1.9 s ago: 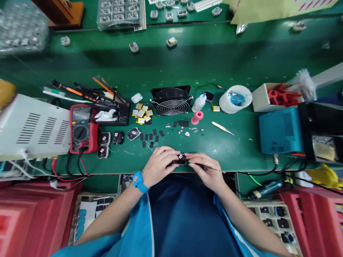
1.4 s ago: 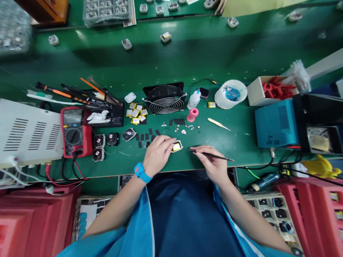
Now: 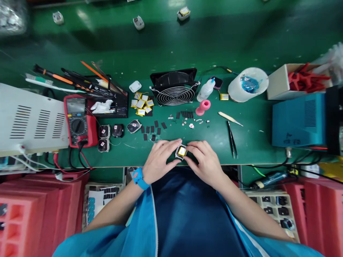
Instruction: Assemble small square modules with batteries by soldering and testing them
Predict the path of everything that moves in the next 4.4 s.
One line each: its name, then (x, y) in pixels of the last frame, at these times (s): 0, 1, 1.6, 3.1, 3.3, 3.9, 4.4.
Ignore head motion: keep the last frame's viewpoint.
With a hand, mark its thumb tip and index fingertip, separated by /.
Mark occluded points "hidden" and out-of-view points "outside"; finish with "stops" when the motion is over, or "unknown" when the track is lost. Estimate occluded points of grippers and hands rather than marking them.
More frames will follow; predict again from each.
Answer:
small square watch module with battery: (182, 151) (182, 152) (181, 152) (183, 152) (187, 169) (189, 176) (189, 176)
left hand: (179, 159)/(183, 141) (180, 156)/(180, 153) (179, 156)/(183, 151) (189, 161)/(182, 139) (192, 171)/(187, 157) (195, 179)/(187, 175) (195, 177)/(186, 175)
right hand: (185, 155)/(182, 150) (184, 154)/(181, 150) (186, 158)/(182, 153) (191, 158)/(188, 150) (193, 165)/(185, 164) (193, 179)/(190, 169) (193, 178)/(190, 170)

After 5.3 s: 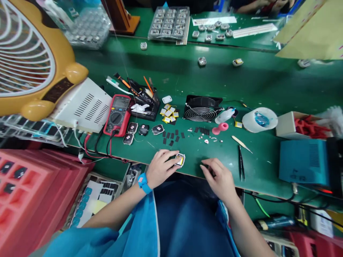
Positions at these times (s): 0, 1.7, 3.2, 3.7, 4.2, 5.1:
red test probe with lead: hidden (129, 161) (181, 205) (167, 217) (178, 183) (187, 186)
left hand: (179, 165)/(182, 160) (136, 158)/(136, 158) (137, 188)/(125, 197) (193, 197)/(195, 202) (184, 181)/(191, 177) (185, 180)/(193, 181)
right hand: (203, 166)/(200, 165) (210, 166)/(217, 166) (182, 207)/(180, 204) (173, 219)/(166, 216) (186, 179)/(184, 181) (190, 176)/(181, 171)

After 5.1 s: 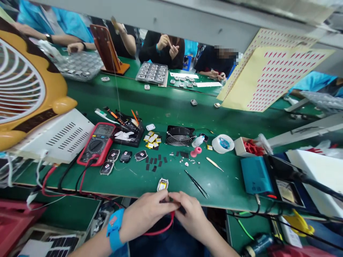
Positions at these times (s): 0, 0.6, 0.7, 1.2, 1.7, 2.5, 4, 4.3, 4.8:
red test probe with lead: (173, 216) (179, 186) (180, 188) (178, 183) (178, 183) (176, 186) (175, 187) stops
black test probe with lead: hidden (147, 186) (149, 185) (155, 183) (155, 184) stops
left hand: (171, 208)/(178, 209) (153, 185)/(156, 182) (156, 184)/(156, 181) (162, 184)/(161, 182) stops
right hand: (175, 203)/(166, 198) (177, 185)/(172, 186) (176, 184)/(173, 184) (176, 184)/(171, 180) (174, 184)/(171, 182) (171, 187)/(167, 186) (170, 187)/(166, 187) stops

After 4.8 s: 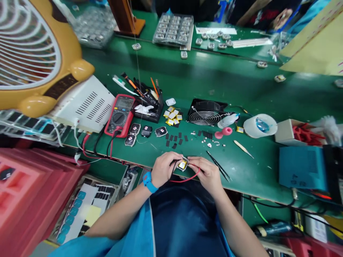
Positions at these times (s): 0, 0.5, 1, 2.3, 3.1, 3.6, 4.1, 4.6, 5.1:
small square watch module with battery: (183, 165) (183, 165) (183, 165) (183, 165) (190, 163) (191, 162) (192, 163) stops
black tweezers: (219, 166) (219, 166) (219, 166) (219, 166) (213, 159) (212, 160) (237, 179) (212, 181) (211, 194)
red test probe with lead: (195, 166) (193, 170) (192, 171) (178, 184) hidden hidden hidden hidden hidden
black test probe with lead: (175, 162) (177, 166) (178, 166) (166, 181) hidden hidden hidden hidden hidden
left hand: (181, 162)/(182, 161) (181, 164)/(182, 164) (180, 164)/(182, 164) (169, 180)/(173, 180) (197, 161)/(192, 156) (201, 161)/(198, 155) (195, 167)/(198, 157) (193, 169)/(193, 168) (194, 170)/(191, 171)
right hand: (189, 165)/(185, 164) (190, 171)/(185, 170) (189, 172)/(185, 170) (179, 184)/(171, 180) (218, 160)/(219, 161) (220, 159)/(220, 165) (226, 172)/(225, 172) (205, 176)/(203, 175) (201, 181)/(199, 179)

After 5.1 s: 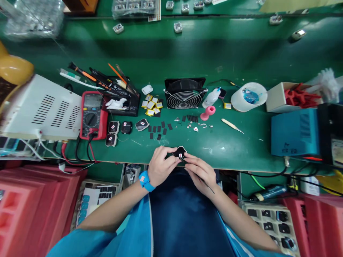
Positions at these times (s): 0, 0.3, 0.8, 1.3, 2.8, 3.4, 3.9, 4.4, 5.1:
black tweezers: (201, 178) (199, 183) (200, 181) (202, 179) (203, 177) (204, 173) (207, 163) (203, 172) (205, 165)
left hand: (180, 159)/(177, 160) (180, 159)/(177, 162) (178, 162)/(179, 163) (176, 161)/(181, 161) (176, 160)/(180, 160) (176, 161)/(181, 160) (176, 160)/(182, 159) (176, 161)/(184, 155) (176, 161)/(185, 154)
right hand: (187, 169)/(183, 168) (186, 170)/(180, 169) (186, 169)/(181, 167) (187, 168)/(182, 165) (188, 167)/(182, 165) (189, 166)/(184, 164) (193, 160)/(189, 160) (189, 166)/(184, 164) (190, 161)/(186, 160)

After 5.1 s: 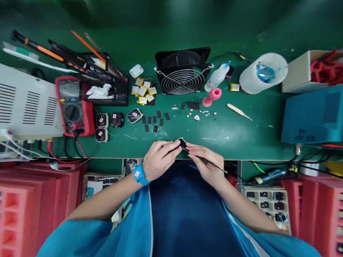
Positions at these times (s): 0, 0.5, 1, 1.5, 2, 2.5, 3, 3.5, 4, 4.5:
small square watch module with battery: (181, 143) (181, 143) (181, 144) (181, 143) (181, 143) (181, 144) (179, 146) (181, 145) (182, 145) (143, 76)
black tweezers: (207, 161) (207, 160) (207, 157) (206, 158) (207, 156) (207, 156) (221, 139) (219, 131) (222, 127) (225, 127)
tiny white sticker: hidden hidden hidden hidden hidden hidden (192, 131) (197, 117) stops
left hand: (175, 155)/(185, 148) (174, 154)/(182, 149) (175, 154)/(183, 149) (175, 154)/(182, 149) (175, 154)/(183, 149) (175, 155)/(183, 150) (180, 156)/(178, 154) (193, 144)/(191, 136) (179, 150)/(183, 142) (143, 64)/(148, 67)
right hand: (190, 156)/(186, 156) (190, 155)/(186, 155) (190, 154)/(187, 154) (190, 155)/(187, 154) (190, 154)/(187, 152) (190, 154)/(187, 152) (207, 135)/(203, 133) (209, 125)/(203, 124) (220, 132)/(224, 142) (226, 131)/(223, 139)

